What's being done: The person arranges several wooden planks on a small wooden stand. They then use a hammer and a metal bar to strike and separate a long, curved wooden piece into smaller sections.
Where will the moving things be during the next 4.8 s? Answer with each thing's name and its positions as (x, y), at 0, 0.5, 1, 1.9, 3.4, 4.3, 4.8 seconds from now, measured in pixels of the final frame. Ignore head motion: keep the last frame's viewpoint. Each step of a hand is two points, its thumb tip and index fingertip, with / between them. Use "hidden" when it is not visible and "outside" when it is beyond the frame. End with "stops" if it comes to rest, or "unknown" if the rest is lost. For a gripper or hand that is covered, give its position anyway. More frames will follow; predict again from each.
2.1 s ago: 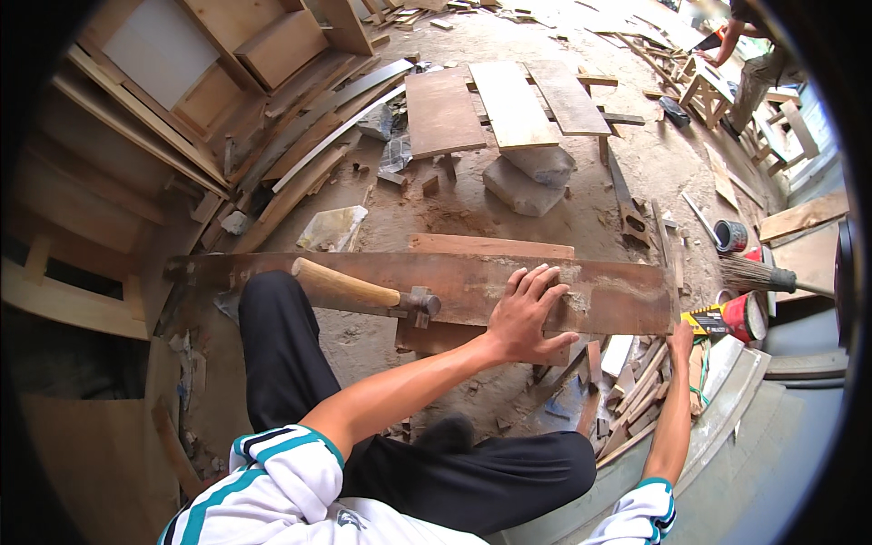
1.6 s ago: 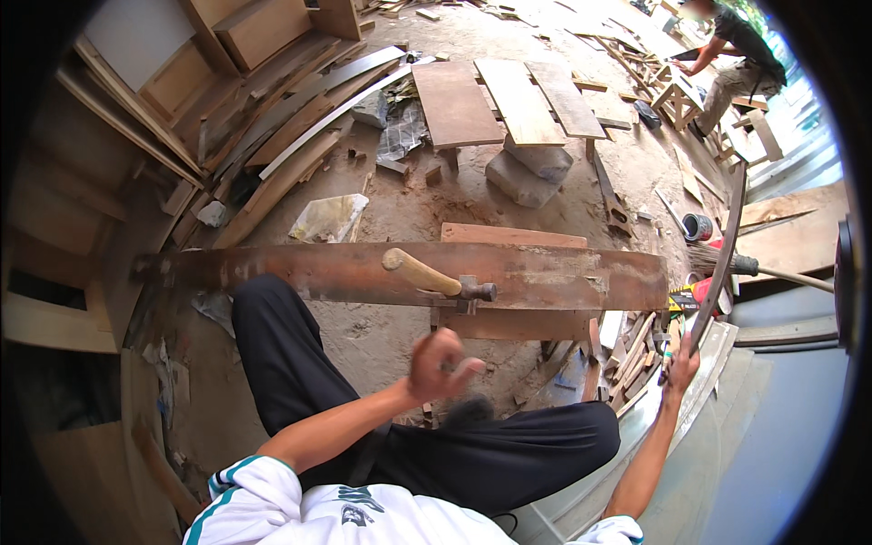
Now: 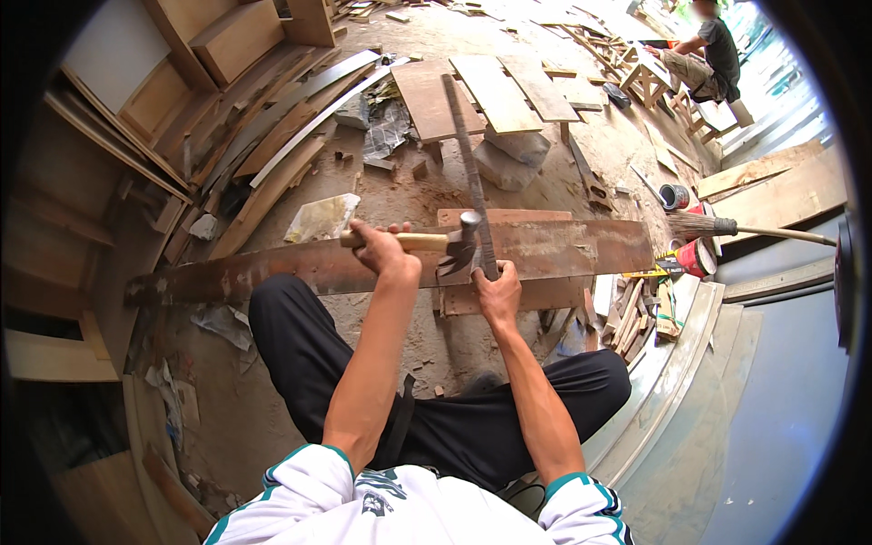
claw hammer with wooden handle: (422, 241) (309, 242) (319, 257) (459, 224) (436, 254) (414, 259) (419, 271)
long dark flat metal bar: (471, 174) (482, 175) (399, 194) (543, 235) (525, 173) (500, 116) (486, 114)
long reddish-brown wooden plank: (406, 262) (406, 262) (406, 262) (406, 262) (406, 262) (353, 265) (359, 292)
left hand: (351, 222)/(365, 232) (233, 226)/(262, 222) (249, 212)/(302, 212) (478, 212)/(469, 230) (452, 263)/(443, 268) (302, 272)/(310, 276) (308, 310)/(318, 311)
right hand: (477, 269)/(492, 268) (435, 289)/(452, 287) (412, 278)/(434, 283) (509, 315)/(516, 325) (467, 265)/(479, 270) (420, 239)/(436, 222) (421, 249)/(438, 229)

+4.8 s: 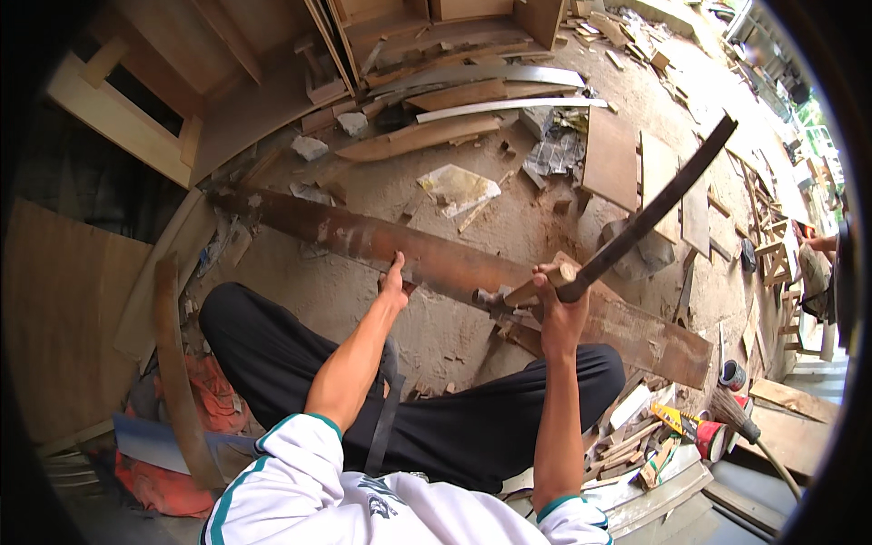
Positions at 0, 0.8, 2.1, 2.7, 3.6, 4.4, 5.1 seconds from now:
claw hammer with wooden handle: (523, 290) (541, 275) (520, 275) (530, 277) (523, 289) (535, 286) (521, 292)
long dark flat metal bar: (654, 211) (630, 192) (638, 273) (665, 262) (655, 210) (649, 218) (682, 358)
long reddish-brown wooden plank: (447, 266) (558, 291) stops
left hand: (402, 251)/(409, 257) (546, 287)/(544, 279) (537, 285)/(523, 291) (540, 302)/(531, 284) (499, 317)/(500, 285) (541, 305)/(531, 303) (535, 302)/(519, 306)
right hand: (539, 276)/(560, 270) (540, 281)/(560, 269) (562, 327)/(566, 332) (545, 296)/(565, 296) (533, 281)/(562, 273) (557, 299)/(570, 299) (599, 396)/(576, 400)

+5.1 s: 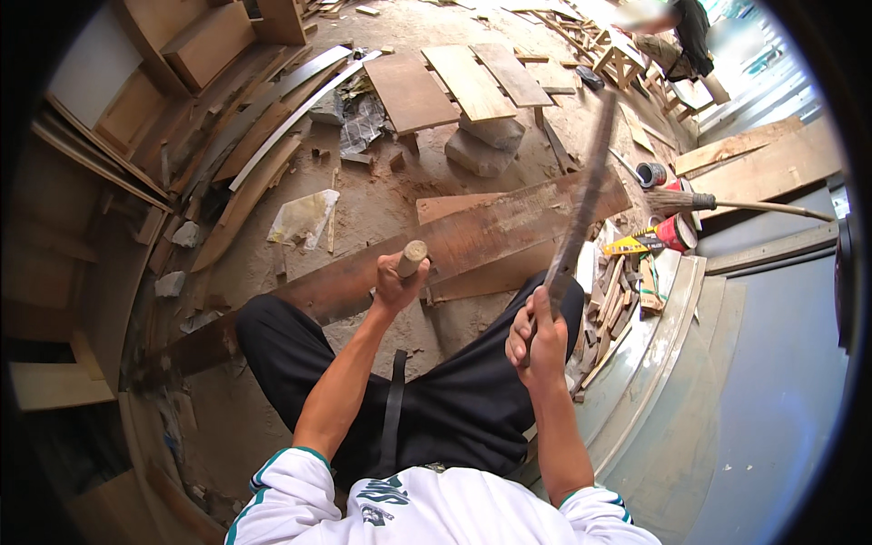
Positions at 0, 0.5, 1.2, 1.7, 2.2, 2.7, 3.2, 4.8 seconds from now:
claw hammer with wooden handle: (409, 263) (406, 267) (392, 268) (380, 268) (378, 270) (373, 268) (372, 270) (366, 256)
long dark flat metal bar: (589, 202) (566, 243) (529, 303) (449, 240) (578, 219) (416, 246) (594, 226) (471, 259)
left hand: (426, 260)/(417, 275) (425, 262)/(412, 278) (414, 263)/(404, 278) (402, 266)/(397, 275) (399, 263)/(392, 278) (398, 263)/(392, 277) (397, 263)/(391, 276) (394, 238)/(387, 257)
right hand: (543, 291)/(526, 310) (460, 358)/(466, 372) (499, 332)/(487, 351) (465, 352)/(466, 379) (520, 323)/(497, 351) (436, 366)/(445, 391) (499, 333)/(482, 352) (463, 349)/(460, 333)

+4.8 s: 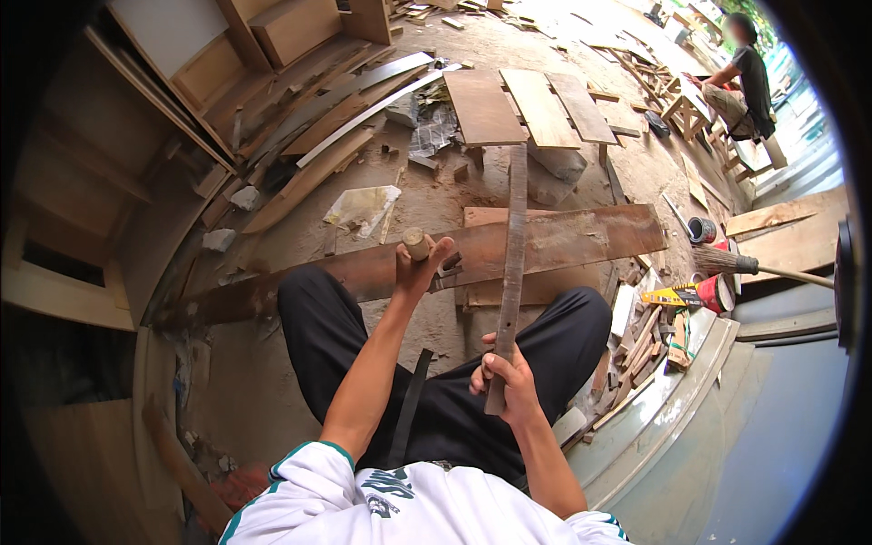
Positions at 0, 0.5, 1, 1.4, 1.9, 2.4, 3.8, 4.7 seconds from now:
claw hammer with wooden handle: (417, 251) (411, 265) (409, 269) (405, 265) (403, 267) (408, 261) (398, 258) (411, 252)
long dark flat metal bar: (514, 272) (434, 272) (483, 249) (462, 265) (593, 226) (542, 307) (508, 186) (418, 120)
left hand: (446, 240)/(436, 256) (446, 265)/(435, 277) (439, 268)/(428, 279) (435, 268)/(422, 279) (434, 265)/(419, 275) (432, 265)/(417, 276) (432, 267)/(419, 258) (428, 291)/(412, 268)
right hand: (488, 356)/(489, 340) (446, 371)/(458, 385) (453, 355)/(459, 375) (433, 372)/(452, 388) (500, 322)/(509, 346) (477, 334)/(483, 350) (476, 277)/(481, 281) (408, 258)/(425, 242)

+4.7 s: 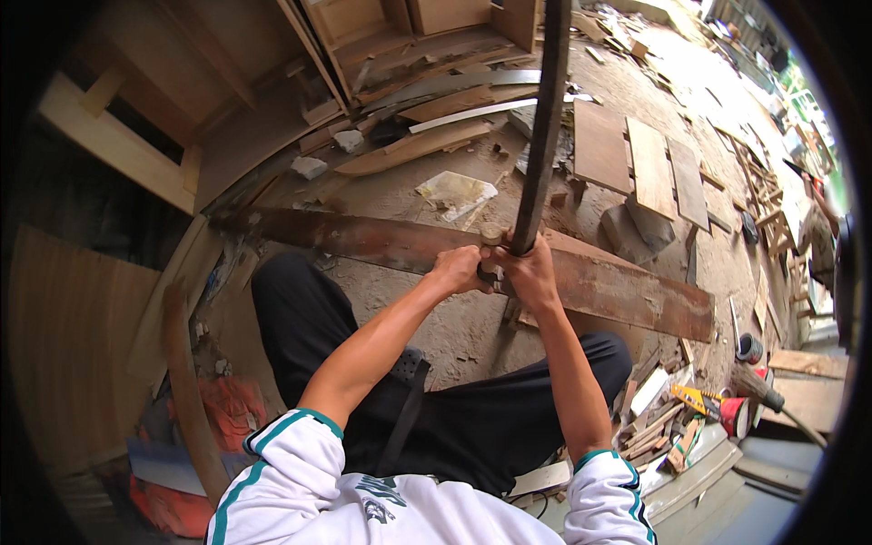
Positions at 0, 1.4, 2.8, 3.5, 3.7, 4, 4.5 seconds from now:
claw hammer with wooden handle: (490, 248) (505, 270) (533, 258) (526, 264) stops
long dark flat metal bar: (545, 129) (604, 185) (642, 241) (655, 238) (656, 247) (649, 258) (647, 260)
small gray block: hidden (492, 279) (492, 279) (487, 276) (484, 275) (453, 292) hidden
pale rectangular wooden block: hidden (343, 213) (466, 352) (468, 347) (468, 347) (468, 347) (461, 348)
left hand: (489, 292)/(483, 264) (346, 202)/(332, 187) (448, 359)/(453, 335) (492, 295)/(479, 276) (483, 291)/(473, 277) (453, 307)/(444, 290) (436, 360)/(439, 337)
right hand: (487, 251)/(509, 244) (517, 271)/(553, 273) (563, 263)/(565, 253) (554, 263)/(558, 258) (556, 267)/(562, 261) stops

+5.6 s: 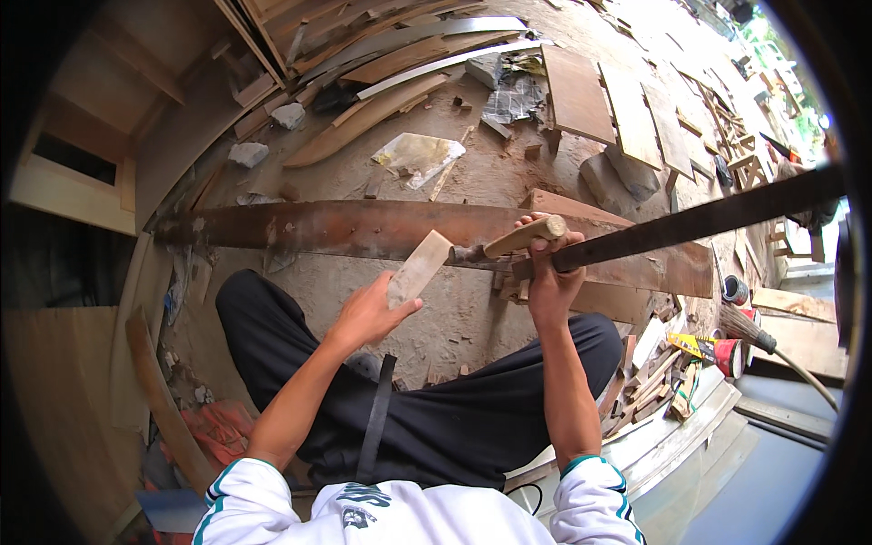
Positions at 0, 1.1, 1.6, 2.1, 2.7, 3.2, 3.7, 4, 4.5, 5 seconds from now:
claw hammer with wooden handle: (510, 241) (501, 233) (504, 234) (523, 234) (523, 230) (523, 231) (529, 229) (526, 226) (527, 228) (553, 223)
long dark flat metal bar: (688, 223) (697, 172) (699, 187) (703, 220) (706, 220) (705, 196) (704, 220) (704, 187) (701, 185) (692, 151)
pale rectangular wooden block: (418, 270) (491, 263) (483, 272) (470, 268) (471, 277) (473, 275) (473, 273) (472, 270) (471, 271) (478, 277)
left hand: (419, 307)/(397, 280) (492, 292)/(468, 267) (474, 277)/(470, 285) (451, 270)/(451, 285) (455, 274)/(470, 288) (455, 273)/(474, 286) (455, 267)/(472, 284) (456, 267)/(478, 281) (455, 264)/(454, 278) (557, 253)/(562, 219)
right hand: (540, 241)/(553, 239) (524, 226)/(538, 227) (526, 226)/(541, 221) (569, 226)/(579, 230) (558, 221)/(570, 228) (557, 228)/(565, 220) (573, 230)/(577, 216) (566, 225)/(569, 209) (563, 231)/(566, 218) (569, 232)/(568, 226)

